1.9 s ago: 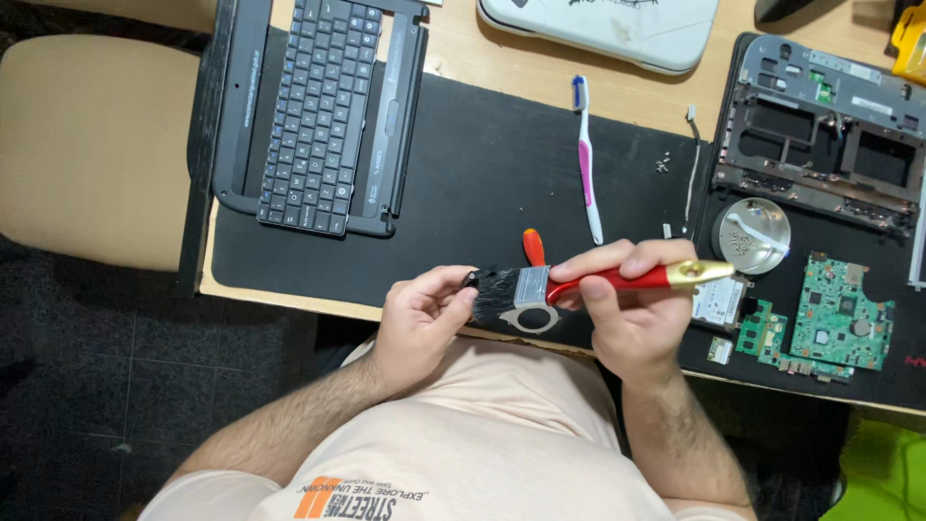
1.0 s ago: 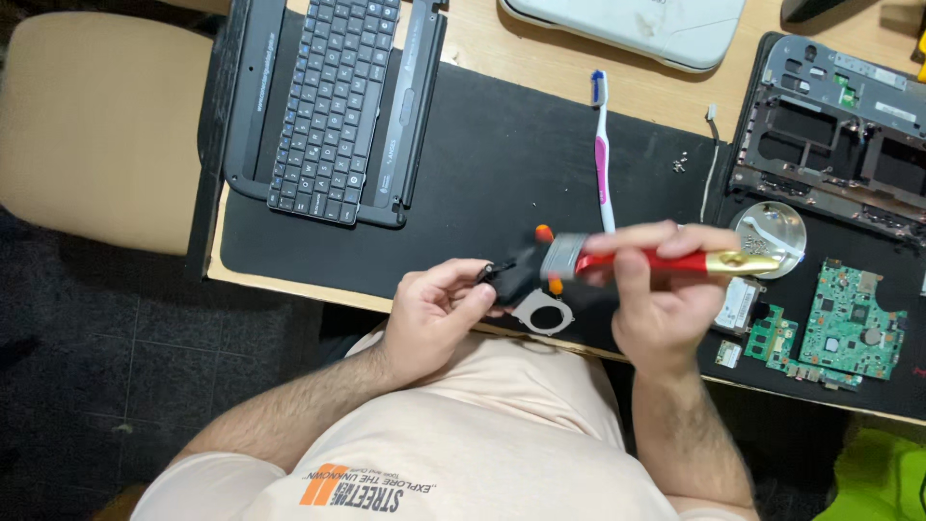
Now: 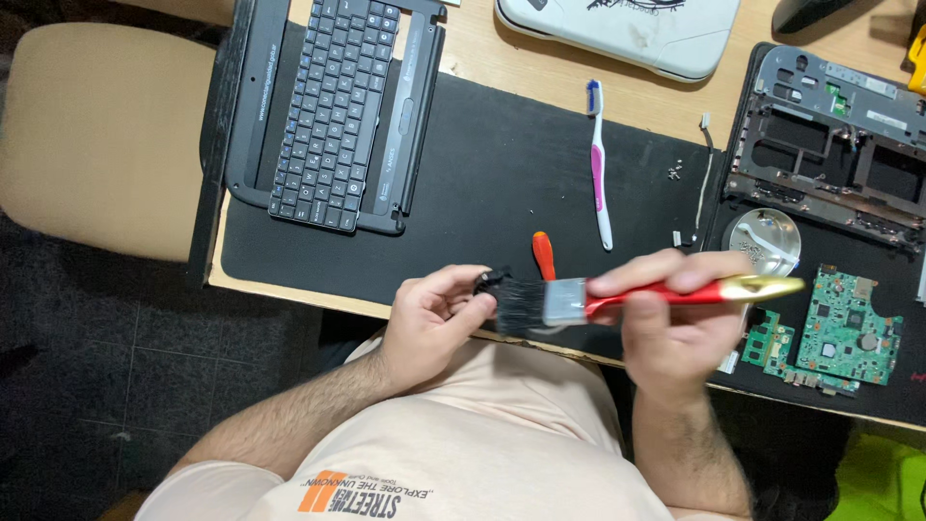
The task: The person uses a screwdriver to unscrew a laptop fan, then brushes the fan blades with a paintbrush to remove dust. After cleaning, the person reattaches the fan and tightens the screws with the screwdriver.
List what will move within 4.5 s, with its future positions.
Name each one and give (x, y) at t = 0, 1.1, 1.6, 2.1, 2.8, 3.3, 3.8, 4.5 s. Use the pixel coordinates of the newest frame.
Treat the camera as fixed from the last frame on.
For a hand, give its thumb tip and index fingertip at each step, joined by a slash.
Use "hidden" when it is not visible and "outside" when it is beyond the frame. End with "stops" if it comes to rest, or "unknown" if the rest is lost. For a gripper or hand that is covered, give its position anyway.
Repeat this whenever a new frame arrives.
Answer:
red-handled paintbrush: (634, 297) (630, 266) (644, 291) (617, 296) (638, 269) (615, 290) (636, 310) (635, 276)
right hand: (639, 295)/(678, 284) (633, 257)/(674, 258) (651, 287)/(693, 290) (622, 293)/(667, 296) (640, 262)/(684, 266) (620, 287)/(663, 284) (640, 314)/(684, 302) (628, 274)/(670, 272)

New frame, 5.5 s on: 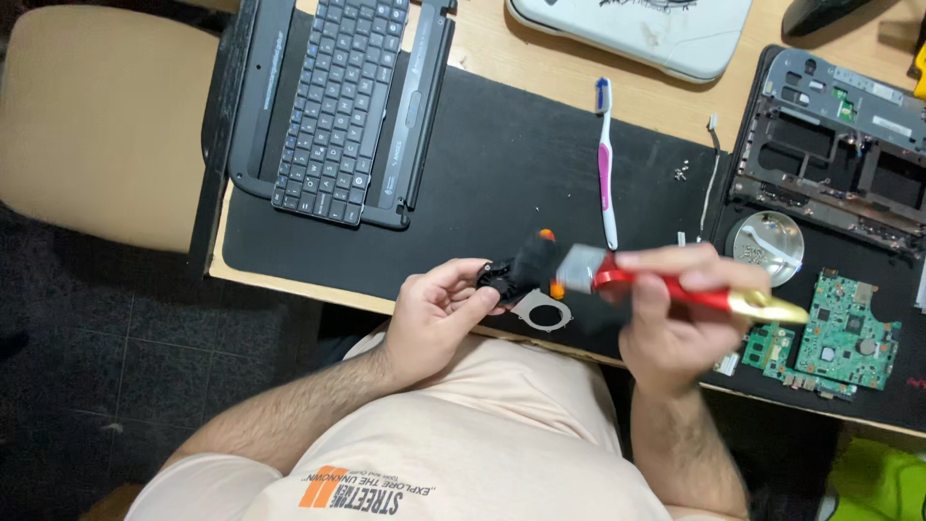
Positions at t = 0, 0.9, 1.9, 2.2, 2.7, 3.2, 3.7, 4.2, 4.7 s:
red-handled paintbrush: (651, 287) (626, 304) (620, 278) (622, 291) (642, 310) (638, 281) (637, 308) (641, 273) (635, 320)
left hand: (494, 293)/(501, 274) (492, 292)/(507, 277) (492, 291)/(500, 263) (491, 295)/(498, 275) (485, 294)/(494, 274) (484, 285)/(499, 274) (485, 283)/(492, 256) (491, 291)/(500, 270) (486, 293)/(500, 277)
right hand: (651, 278)/(684, 280) (619, 303)/(669, 300) (619, 271)/(670, 277) (617, 292)/(661, 286) (637, 303)/(681, 302) (623, 275)/(668, 280) (630, 309)/(682, 309) (641, 263)/(678, 267) (627, 321)/(677, 317)

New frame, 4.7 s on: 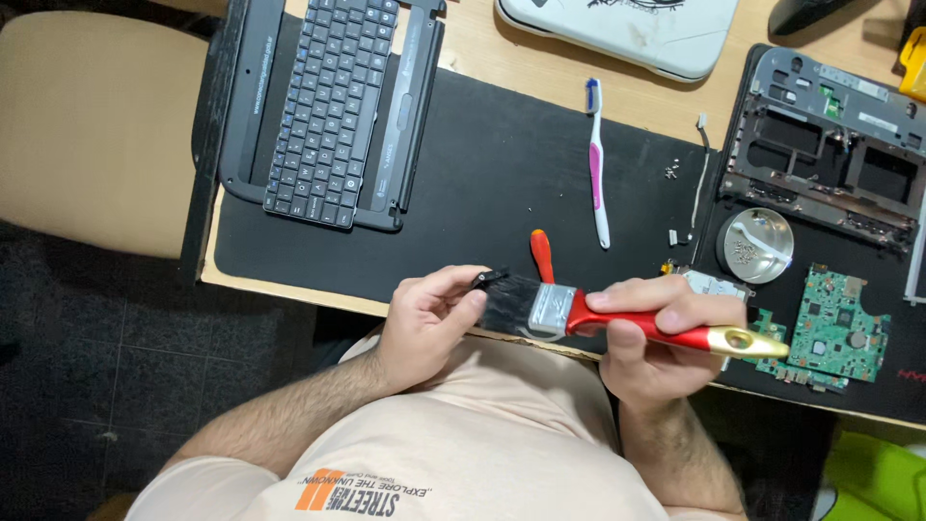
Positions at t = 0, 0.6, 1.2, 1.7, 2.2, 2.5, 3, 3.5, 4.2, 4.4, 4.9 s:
red-handled paintbrush: (627, 318) (623, 311) (616, 303) (641, 326) (643, 296) (634, 251) (561, 210) (462, 172) stops
small black laptop fan with metal cover: (491, 285) (487, 291) (484, 290) (489, 291) (489, 288) (488, 297) (473, 293) (445, 283) (478, 285) (469, 288) (480, 295)
left hand: (480, 294)/(494, 277) (490, 303)/(498, 281) (483, 301)/(493, 282) (482, 296)/(493, 283) (481, 290)/(492, 277) (478, 298)/(487, 285) (460, 292)/(475, 280) (425, 279)/(440, 264) (491, 331)/(472, 253) (485, 321)/(476, 256) (486, 333)/(480, 264)
right hand: (618, 320)/(668, 315) (615, 311)/(662, 310) (610, 302)/(653, 302) (642, 332)/(687, 323) (645, 294)/(679, 293) (629, 243)/(671, 251) (563, 250)/(540, 236) (494, 248)/(440, 197) (520, 332)/(522, 300) (521, 331)/(520, 302) (503, 347)/(513, 298)

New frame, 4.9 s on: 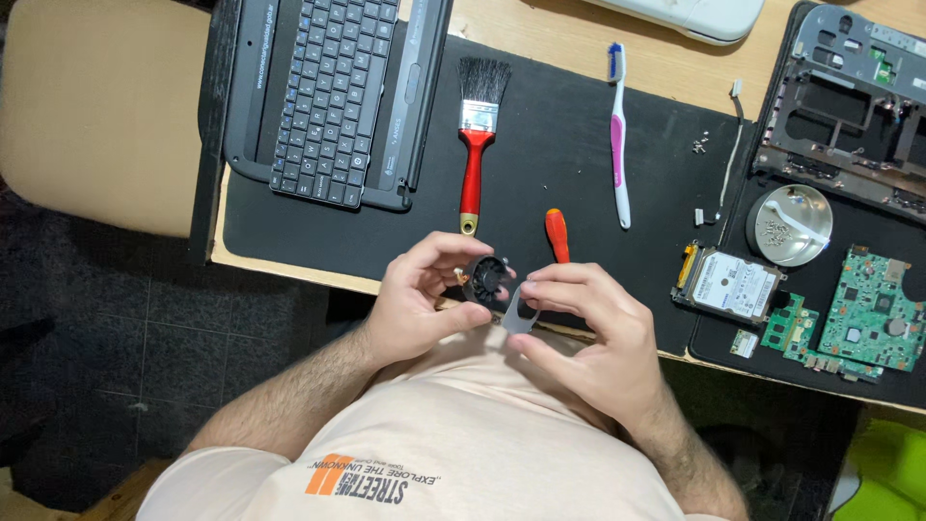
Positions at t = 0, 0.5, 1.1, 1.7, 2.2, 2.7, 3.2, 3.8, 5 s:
small black laptop fan with metal cover: (491, 281) (503, 307) (504, 311) (511, 283) (518, 272) (518, 269) (517, 269) (521, 266) (525, 258)
orange-handled screwdriver: (558, 242) (558, 242) (558, 242) (558, 242) (571, 233) (618, 243) (595, 227) (623, 254) (621, 253)
left hand: (496, 320)/(490, 248) (497, 318)/(517, 274) (500, 315)/(526, 286) (510, 301)/(500, 294) (519, 303)/(522, 294) (524, 291)/(526, 283) (519, 289)/(526, 283) (521, 289)/(529, 281) (534, 284)/(534, 275)
right hand: (513, 335)/(525, 284) (511, 332)/(514, 318) (511, 331)/(508, 320) (515, 306)/(522, 283) (564, 256)/(576, 257) (579, 223)/(600, 225) (582, 210)/(594, 208) (593, 243)/(613, 234) (578, 262)/(604, 244)

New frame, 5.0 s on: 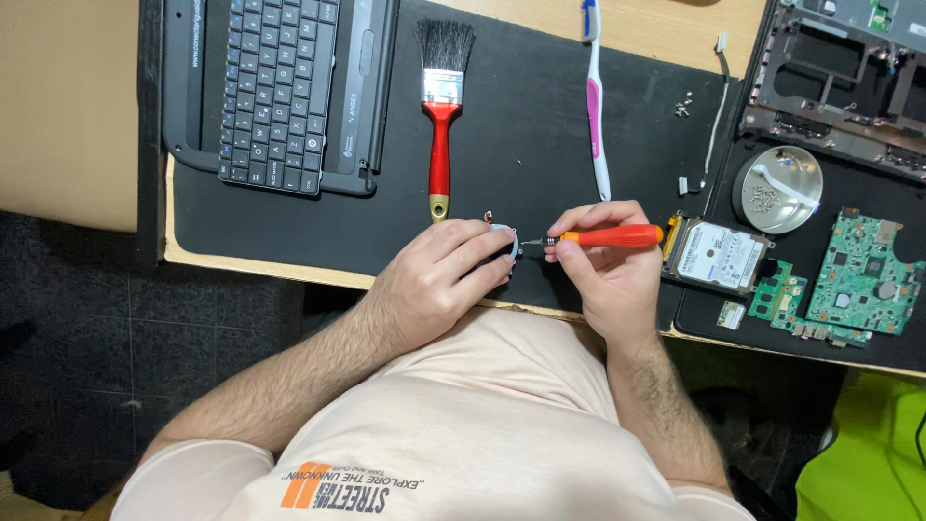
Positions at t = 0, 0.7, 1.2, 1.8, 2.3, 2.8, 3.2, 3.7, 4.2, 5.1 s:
orange-handled screwdriver: (599, 237) (613, 230) (612, 232) (594, 252) (590, 254) (591, 255) (593, 254) (599, 249) (601, 256) (575, 266)
right hand: (559, 243)/(587, 222) (573, 225)/(599, 217) (573, 234)/(617, 209) (564, 249)/(575, 241) (559, 251)/(572, 245) (558, 251)/(570, 245) (562, 251)/(575, 244) (569, 247)/(581, 240) (571, 247)/(583, 240) (546, 266)/(610, 252)

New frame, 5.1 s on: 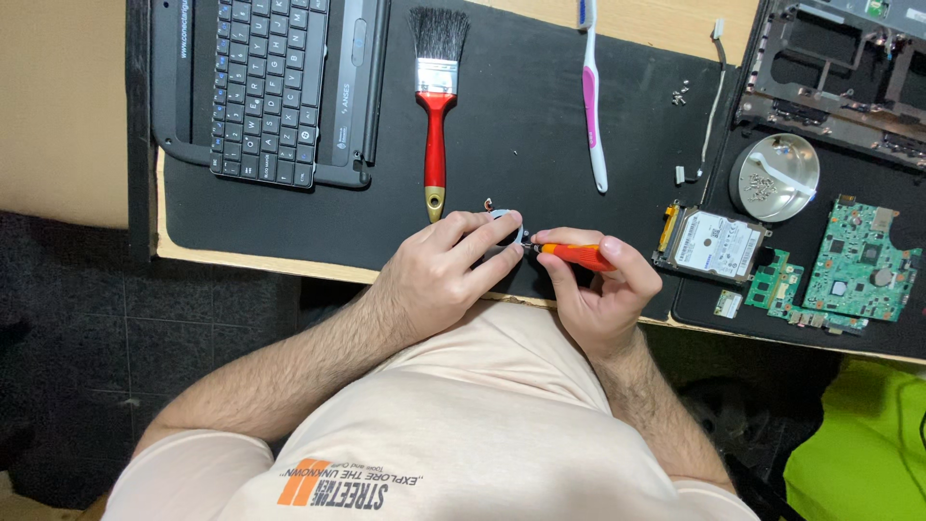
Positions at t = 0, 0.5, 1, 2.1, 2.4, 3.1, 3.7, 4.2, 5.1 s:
orange-handled screwdriver: (572, 255) (556, 253) (548, 258) (551, 257) (544, 255) (545, 254) (544, 258) (551, 248) (541, 261)
right hand: (542, 255)/(606, 241) (537, 257)/(579, 228) (533, 255)/(562, 253) (530, 251)/(575, 257) (526, 255)/(567, 247) (527, 254)/(560, 253) (532, 255)/(559, 257) (536, 244)/(579, 241) (528, 260)/(556, 257)

